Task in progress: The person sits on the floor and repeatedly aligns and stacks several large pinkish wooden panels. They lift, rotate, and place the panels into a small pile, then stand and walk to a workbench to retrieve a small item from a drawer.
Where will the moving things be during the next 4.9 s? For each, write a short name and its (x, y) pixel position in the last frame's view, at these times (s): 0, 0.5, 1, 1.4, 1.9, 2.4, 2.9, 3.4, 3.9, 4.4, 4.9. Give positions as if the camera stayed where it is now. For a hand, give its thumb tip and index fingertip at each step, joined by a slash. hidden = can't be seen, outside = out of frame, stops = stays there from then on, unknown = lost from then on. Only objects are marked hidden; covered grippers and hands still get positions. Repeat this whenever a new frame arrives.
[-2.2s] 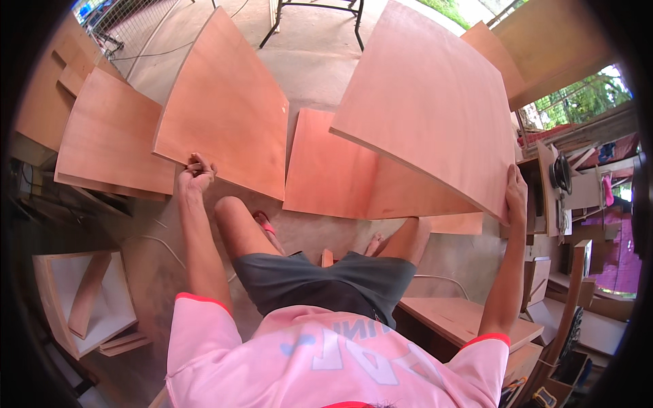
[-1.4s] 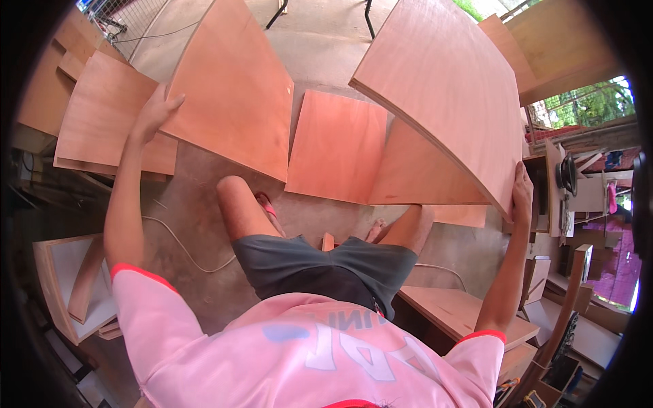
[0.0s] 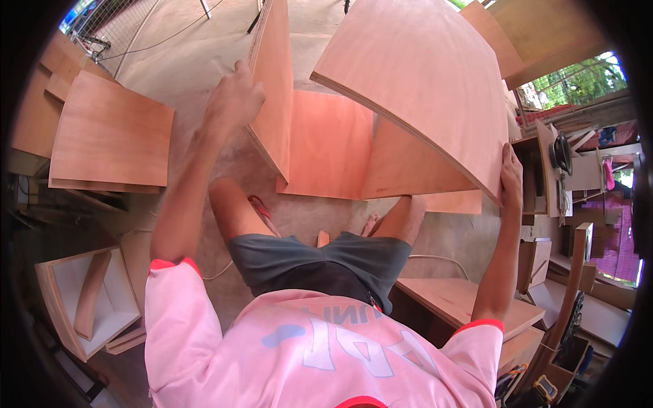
large pinkish plywood panel: (420, 80) (419, 78) (417, 82) (410, 73) (407, 75) (403, 72) (411, 75) (409, 81) (410, 81) (409, 85) (390, 94)
large pinkish plywood panel: (272, 100) (279, 101) (291, 81) (285, 94) (282, 183) (291, 162) (295, 163) (295, 162) (289, 167) (288, 171) (292, 147)
left hand: (258, 85)/(240, 72) (263, 92)/(245, 79) (285, 114)/(270, 104) (308, 118)/(249, 75) (328, 128)/(286, 63) (295, 102)/(297, 58) (289, 96)/(307, 55) (287, 95)/(299, 57) (285, 92)/(294, 56) (284, 97)/(293, 61) (266, 100)/(279, 53)
right hand: (507, 144)/(498, 145) (507, 144)/(500, 144) (507, 143)/(499, 144) (502, 139)/(495, 138) (499, 133)/(495, 132) (495, 130)/(493, 128) (451, 174)/(454, 160) (431, 173)/(427, 170) (438, 179)/(436, 176) (446, 182)/(443, 178) (431, 179)/(428, 179)

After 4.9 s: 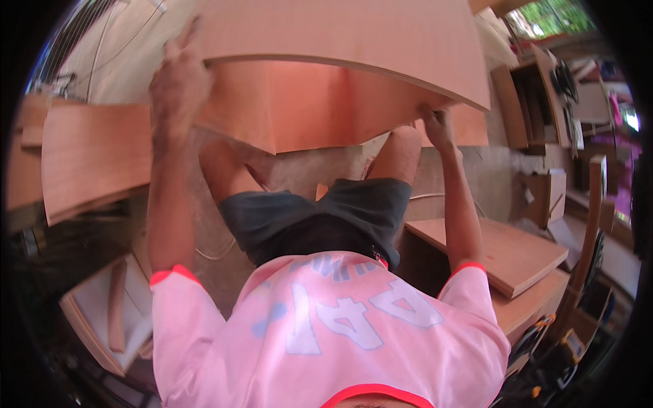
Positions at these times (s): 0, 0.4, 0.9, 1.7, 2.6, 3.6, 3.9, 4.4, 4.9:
large pinkish plywood panel: (337, 15) outside outside outside outside outside outside outside outside
large pinkish plywood panel: (240, 100) (244, 90) (260, 87) (254, 93) hidden hidden (189, 94) (189, 64) (191, 87)
large pinkish plywood panel: (386, 102) (382, 89) (398, 90) (406, 93) (381, 112) (351, 116) (370, 107) (366, 113) (392, 100)
left hand: (199, 62)/(199, 13) (204, 61)/(203, 14) (229, 53)/(227, 5) (220, 54)/(214, 9) (217, 94)/(207, 55) (224, 110)/(207, 64) (226, 102)/(199, 62) (218, 114)/(194, 78) (248, 96)/(217, 68)
right hand: (419, 106)/(416, 107) (391, 98)/(393, 100) (413, 99)/(412, 96) (423, 78)/(479, 63) (440, 74)/(482, 82) (465, 83)/(489, 92) (467, 77)/(493, 83) (465, 80)/(498, 84) (490, 88)/(507, 90)

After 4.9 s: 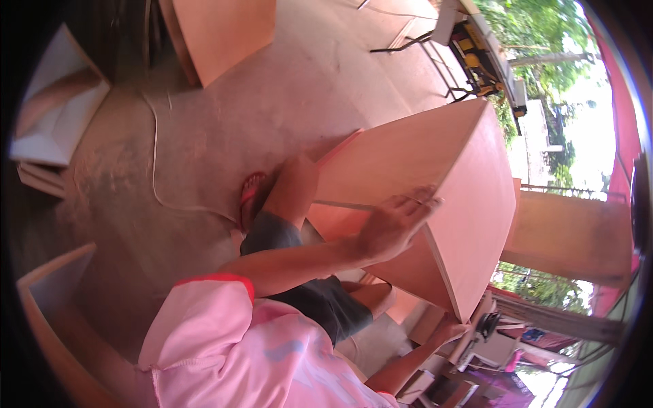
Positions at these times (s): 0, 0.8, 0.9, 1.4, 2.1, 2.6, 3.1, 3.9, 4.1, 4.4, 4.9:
large pinkish plywood panel: (477, 204) (480, 213) (479, 211) (457, 223) (464, 240) (475, 240) (466, 233) (461, 236) (460, 238) (461, 242) (446, 246)
large pinkish plywood panel: (403, 163) (385, 160) (391, 159) (391, 187) (391, 229) (388, 224) (387, 220) (386, 222) (389, 225) (392, 228) (387, 222)
large pinkish plywood panel: (416, 273) (444, 303) (432, 296) (400, 266) (411, 277) (414, 282) (409, 277) stops
left hand: (415, 221)/(438, 200) (427, 234)/(444, 219) (419, 230)/(441, 213) (407, 194)/(429, 176) (414, 200)/(428, 173) (409, 186)/(423, 163) (405, 183)/(420, 163) (409, 182)/(421, 153) (413, 192)/(424, 160) (416, 197)/(427, 168) (410, 187)/(417, 161)

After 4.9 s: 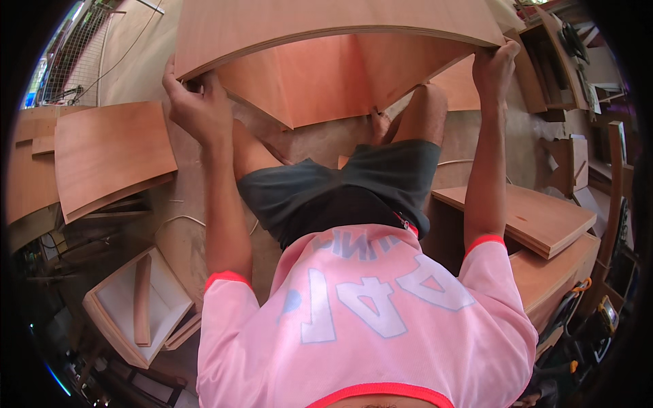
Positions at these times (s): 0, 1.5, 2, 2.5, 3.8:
large pinkish plywood panel: (332, 8) outside outside outside outside
left hand: (206, 60)/(177, 55) (216, 53)/(187, 45) (206, 54)/(181, 45) (203, 59)/(180, 46) (198, 61)/(173, 49)

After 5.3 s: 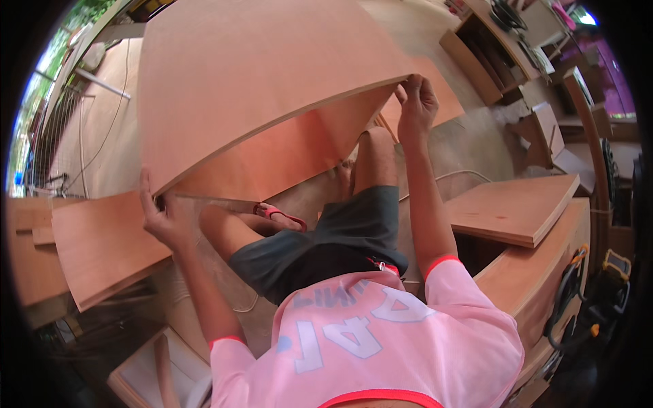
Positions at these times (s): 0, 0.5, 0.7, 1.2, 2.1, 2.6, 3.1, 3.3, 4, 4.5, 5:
large pinkish plywood panel: (260, 56) (259, 58) (260, 63) (266, 55) (256, 69) (259, 67) (269, 53) (274, 44) stops
large pinkish plywood panel: (214, 178) (213, 173) (219, 170) (222, 169) (217, 176) (221, 175) (224, 172) (225, 170) (216, 171) (230, 166) (219, 171)
large pinkish plywood panel: (353, 117) (348, 108) (351, 108) (357, 106) (349, 115) (355, 112) (362, 108) stops
left hand: (162, 180)/(146, 168) (160, 181)/(142, 169) (159, 181)/(141, 170) (156, 183)/(140, 170) (155, 194)/(137, 181) (154, 194)/(140, 183) (163, 187)/(147, 180) (161, 187)/(147, 178) (164, 189)/(157, 186) (164, 191)/(148, 189) (161, 194)/(144, 189)
right hand: (417, 73)/(402, 71) (385, 75)/(414, 52) (387, 76)/(412, 54) (388, 73)/(411, 56) (408, 80)/(416, 60) (411, 74)/(413, 61) (401, 77)/(416, 57) (402, 80)/(411, 62) (404, 76)/(396, 66) (396, 76)/(419, 62) (396, 78)/(411, 59)

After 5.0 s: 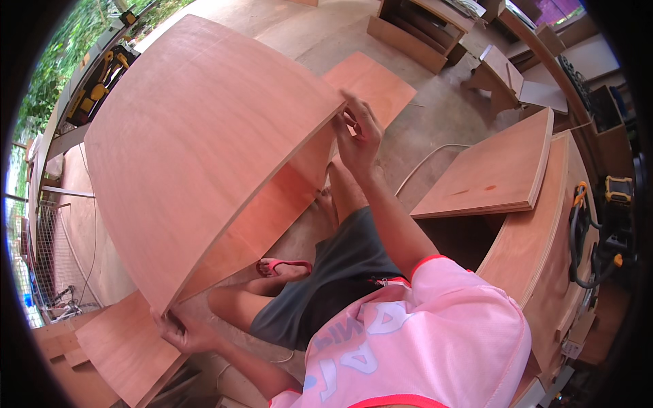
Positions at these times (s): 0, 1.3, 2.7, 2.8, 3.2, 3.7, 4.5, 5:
large pinkish plywood panel: (196, 141) (173, 170) (158, 173) (158, 171) (163, 169) (171, 153) (189, 130) (188, 127)
large pinkish plywood panel: (209, 267) (197, 298) (188, 302) (188, 299) (194, 299) (203, 279) (214, 268) (215, 272)
large pinkish plywood panel: (313, 158) (301, 175) (296, 181) (295, 179) (298, 176) (305, 169) (326, 151) (326, 148)
left hand: (169, 308)/(152, 309) (171, 308)/(161, 301) (179, 294)/(158, 299) (177, 293)/(157, 299) (177, 291)/(159, 298) (174, 297)/(161, 301) (160, 294)/(148, 298) (157, 287)/(140, 297)
right hand: (334, 113)/(342, 88) (364, 94)/(361, 77) (356, 97)/(357, 76) (350, 101)/(355, 77) (346, 102)/(355, 77) (343, 109)/(351, 85) (332, 121)/(329, 94) (325, 120)/(331, 96)

